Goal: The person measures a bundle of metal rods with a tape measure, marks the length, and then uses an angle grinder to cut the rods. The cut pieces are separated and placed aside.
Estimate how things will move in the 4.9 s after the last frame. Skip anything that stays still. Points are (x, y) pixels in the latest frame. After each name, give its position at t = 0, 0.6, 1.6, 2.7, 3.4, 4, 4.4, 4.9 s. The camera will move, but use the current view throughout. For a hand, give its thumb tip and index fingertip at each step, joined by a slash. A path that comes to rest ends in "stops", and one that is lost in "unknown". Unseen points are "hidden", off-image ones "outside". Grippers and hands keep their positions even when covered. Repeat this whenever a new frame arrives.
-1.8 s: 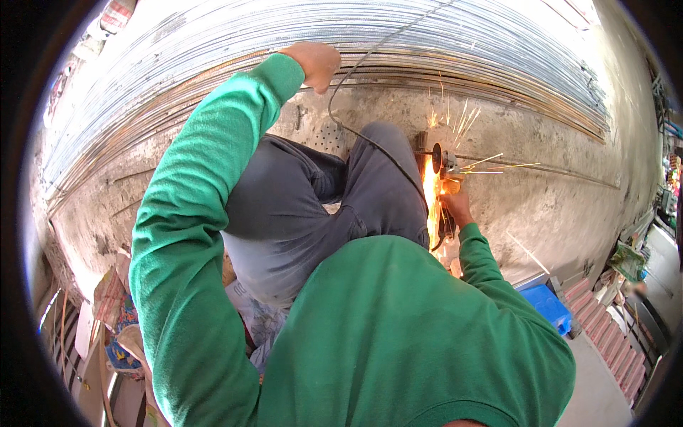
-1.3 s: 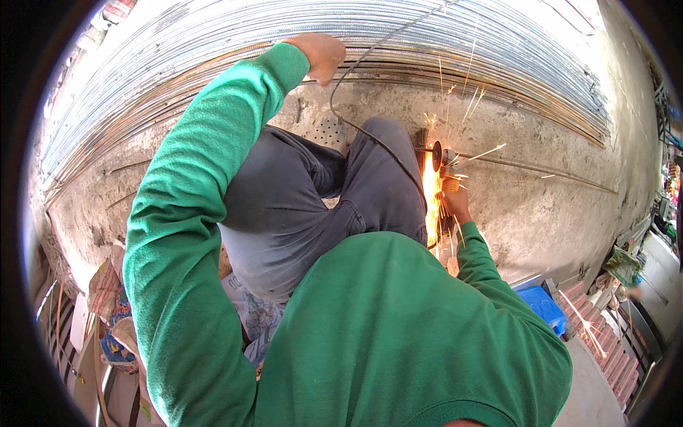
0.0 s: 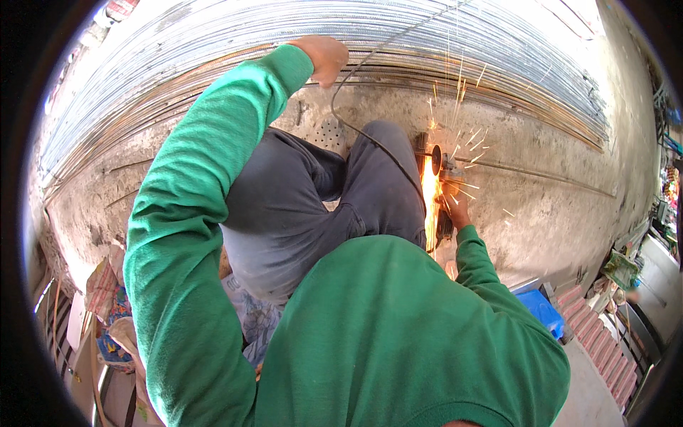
right hand: (440, 196)/(441, 198) (440, 193)/(443, 193) (439, 198)/(440, 194) (441, 189)/(444, 185) stops

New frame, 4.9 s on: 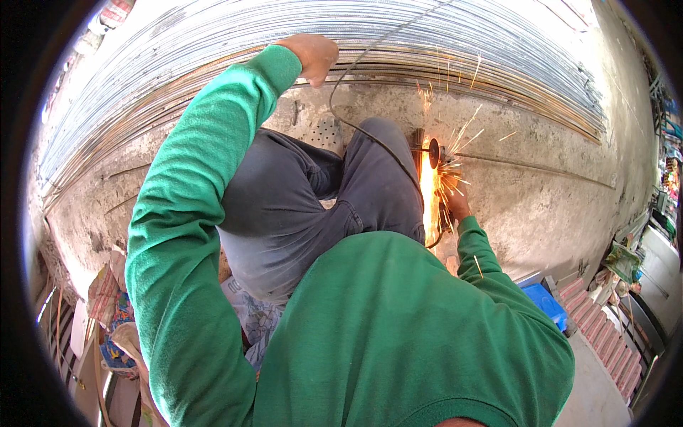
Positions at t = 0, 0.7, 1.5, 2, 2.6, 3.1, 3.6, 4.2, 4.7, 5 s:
orange and black angle grinder: (449, 181) (505, 162) (555, 100) (536, 98) (473, 18) (351, 69) (373, 103) (380, 94) (379, 101) (377, 100)
left hand: (310, 79)/(321, 60) (359, 72)/(367, 46) (499, 102)/(502, 54) (486, 107)/(486, 66) (415, 45)/(413, 32) (317, 94)/(323, 72) (342, 118)/(347, 102) (351, 109)/(357, 91) (344, 116)/(350, 97) (343, 115)/(350, 97)
right hand: (438, 191)/(443, 182) (504, 165)/(499, 160) (554, 90)/(548, 82) (540, 90)/(530, 79) (458, 23)/(438, 15) (454, 148)/(459, 148) (467, 174)/(470, 177) (529, 212)/(530, 212) (487, 160)/(481, 165) (481, 155)/(474, 160)

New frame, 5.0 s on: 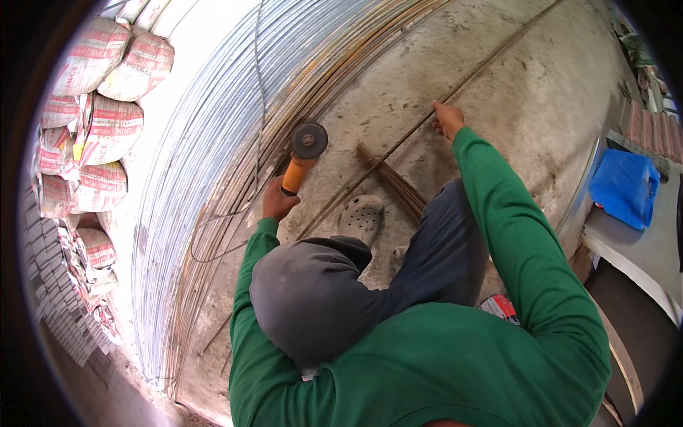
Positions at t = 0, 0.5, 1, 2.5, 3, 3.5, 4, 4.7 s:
long rusty metal rod: (464, 82) (467, 81) (360, 176) (611, 55) (612, 129) (627, 215) (592, 186) (592, 140)
left hand: (297, 199)/(288, 180) (279, 210)/(257, 199) (240, 289)/(245, 279) unknown
right hand: (435, 103)/(436, 112) (435, 108)/(432, 112) (449, 92)/(447, 96) (422, 79)/(416, 87) (479, 120)/(471, 126) (508, 138)/(499, 142) (520, 150)/(510, 154) (547, 209)/(541, 212)

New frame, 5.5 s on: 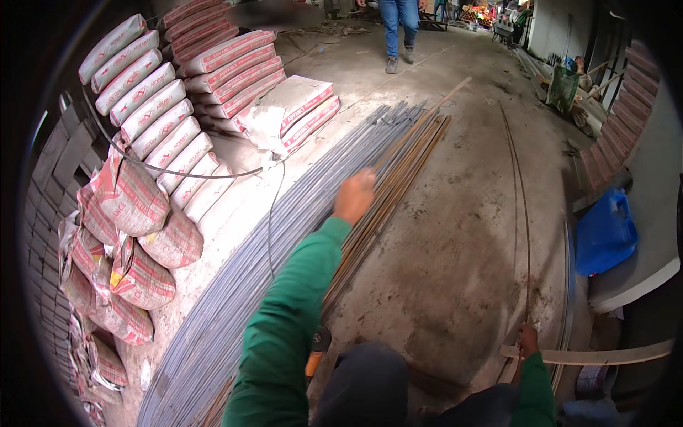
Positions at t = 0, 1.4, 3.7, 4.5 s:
long rusty metal rod: (527, 235) (527, 247) hidden outside
short rusty metal rod: (400, 141) (376, 197) hidden hidden
left hand: (373, 177)/(373, 173) (361, 206)/(358, 207) unknown

